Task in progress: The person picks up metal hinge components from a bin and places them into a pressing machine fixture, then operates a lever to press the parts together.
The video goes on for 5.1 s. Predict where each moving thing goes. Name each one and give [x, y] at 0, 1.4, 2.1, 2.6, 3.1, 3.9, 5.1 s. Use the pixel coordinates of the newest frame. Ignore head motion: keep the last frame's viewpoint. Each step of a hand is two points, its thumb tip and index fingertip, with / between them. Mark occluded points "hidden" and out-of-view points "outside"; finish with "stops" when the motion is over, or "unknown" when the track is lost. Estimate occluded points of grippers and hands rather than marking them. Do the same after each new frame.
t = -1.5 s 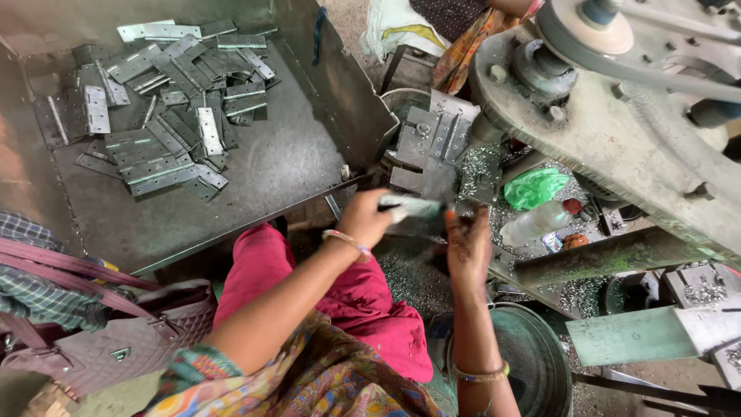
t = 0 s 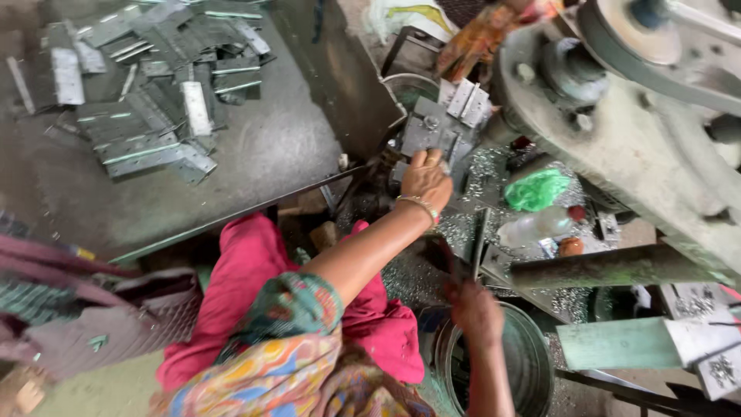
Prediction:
curved dark red press lever: [446, 253] [457, 239] [454, 232] [445, 268] [447, 255] [453, 242] [456, 250]
steel hinge: hidden hidden [446, 165] [448, 168] [443, 146] [452, 143] [467, 127]
left hand: [442, 183]/[434, 185] [461, 185]/[472, 182] [441, 193]/[441, 185] [446, 194]/[441, 187] [441, 186]/[429, 187] [442, 175]/[438, 171] [453, 174]/[445, 171]
right hand: [454, 271]/[467, 276] [456, 265]/[472, 268] [457, 257]/[474, 262] [446, 295]/[460, 300] [442, 278]/[458, 277] [454, 273]/[470, 273] [459, 285]/[471, 280]

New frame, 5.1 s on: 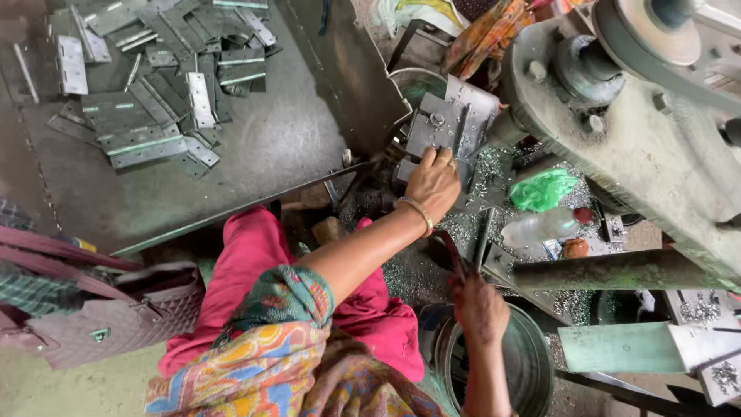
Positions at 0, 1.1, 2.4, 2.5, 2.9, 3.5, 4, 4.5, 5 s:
curved dark red press lever: [453, 251] [452, 247] [446, 262] [447, 250] [441, 263] [453, 246] [447, 260] [452, 245] [459, 249]
small stack of steel hinges: [145, 147] [181, 170] [219, 204] stops
steel hinge: hidden hidden [450, 167] [450, 170] [443, 163] [458, 144] [457, 131] hidden hidden
left hand: [451, 176]/[443, 173] [177, 178]/[175, 178] [428, 189]/[432, 182] [433, 184]/[433, 178] [444, 186]/[438, 187] [446, 176]/[437, 178] [450, 157]/[441, 161] [434, 206]/[438, 193] [463, 196]/[450, 199]
right hand: [455, 287]/[467, 282] [464, 276]/[481, 282] [446, 296]/[457, 291] [454, 284]/[468, 284] [449, 294]/[461, 287] [455, 281]/[470, 283] [448, 291]/[462, 295] [455, 271]/[473, 277] [456, 273]/[471, 275]

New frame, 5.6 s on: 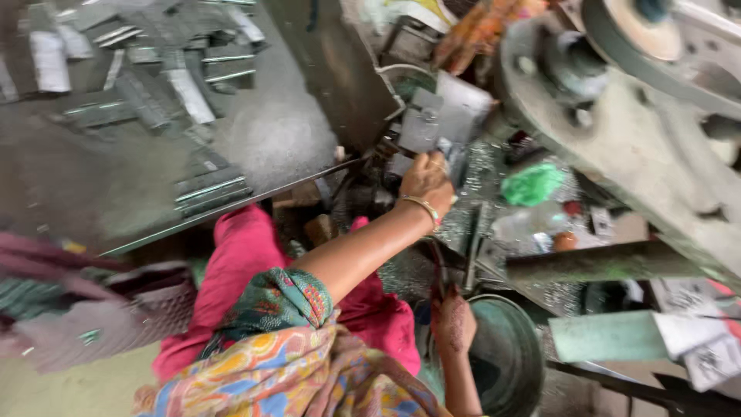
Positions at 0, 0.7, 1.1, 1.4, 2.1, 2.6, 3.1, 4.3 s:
curved dark red press lever: [439, 258] [451, 239] [447, 244] [446, 262] [445, 230] [447, 236] [449, 241] [452, 235]
small stack of steel hinges: [212, 191] [212, 191] [212, 191] [212, 191] [205, 187] [412, 228] [455, 174] [451, 144]
left hand: [440, 192]/[434, 191] [447, 177]/[438, 180] [447, 167]/[438, 167] [448, 155]/[440, 157] [202, 187]/[190, 175] [390, 203]/[391, 196] [445, 208]/[449, 197] [445, 173]/[436, 176]
right hand: [439, 296]/[446, 286] [454, 280]/[467, 282] [455, 279]/[467, 275] [438, 297]/[450, 298] [452, 264]/[469, 266] [431, 218]/[431, 206] [448, 265]/[461, 263] [459, 271]/[470, 277]

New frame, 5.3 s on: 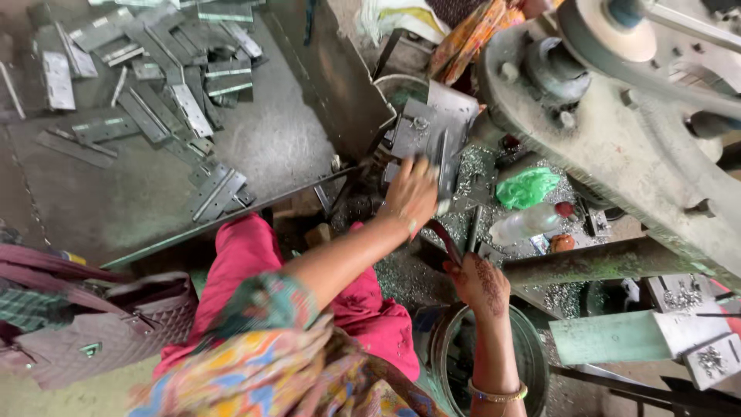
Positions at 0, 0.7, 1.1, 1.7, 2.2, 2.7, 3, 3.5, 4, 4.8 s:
curved dark red press lever: [446, 237] [446, 251] [446, 268] [445, 261] [447, 263] [440, 265] [451, 260] [447, 263] [444, 243] [449, 235]
open steel hinge with holes: [217, 193] [217, 193] [217, 193] [217, 193] [217, 193] [217, 193] [217, 193] [217, 193] [217, 193] [394, 150]
left hand: [430, 194]/[429, 180] [428, 224]/[421, 213] [437, 195]/[432, 194] [445, 187]/[433, 190] [441, 185]/[433, 187] [441, 182]/[433, 182] [445, 157]/[436, 160] [443, 162]/[438, 158] [361, 166]/[365, 158] [387, 165]/[379, 154]
right hand: [451, 264]/[467, 270] [447, 270]/[465, 270] [450, 298]/[459, 293] [446, 285]/[458, 281] [450, 296]/[458, 282] [447, 293]/[457, 293] [452, 281]/[465, 282] [449, 297]/[460, 292] [459, 279]/[474, 283] [453, 268]/[471, 270]

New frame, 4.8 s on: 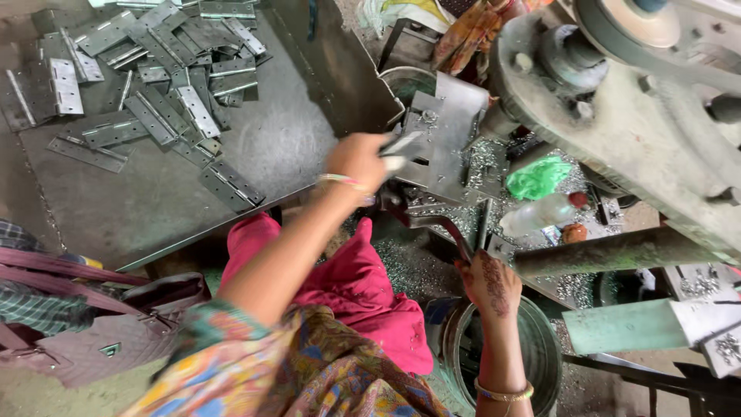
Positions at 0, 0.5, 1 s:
open steel hinge with holes: [399, 146] [448, 167] [456, 162]
left hand: [391, 160]/[382, 148] [442, 194]/[437, 196] [441, 195]/[433, 197]

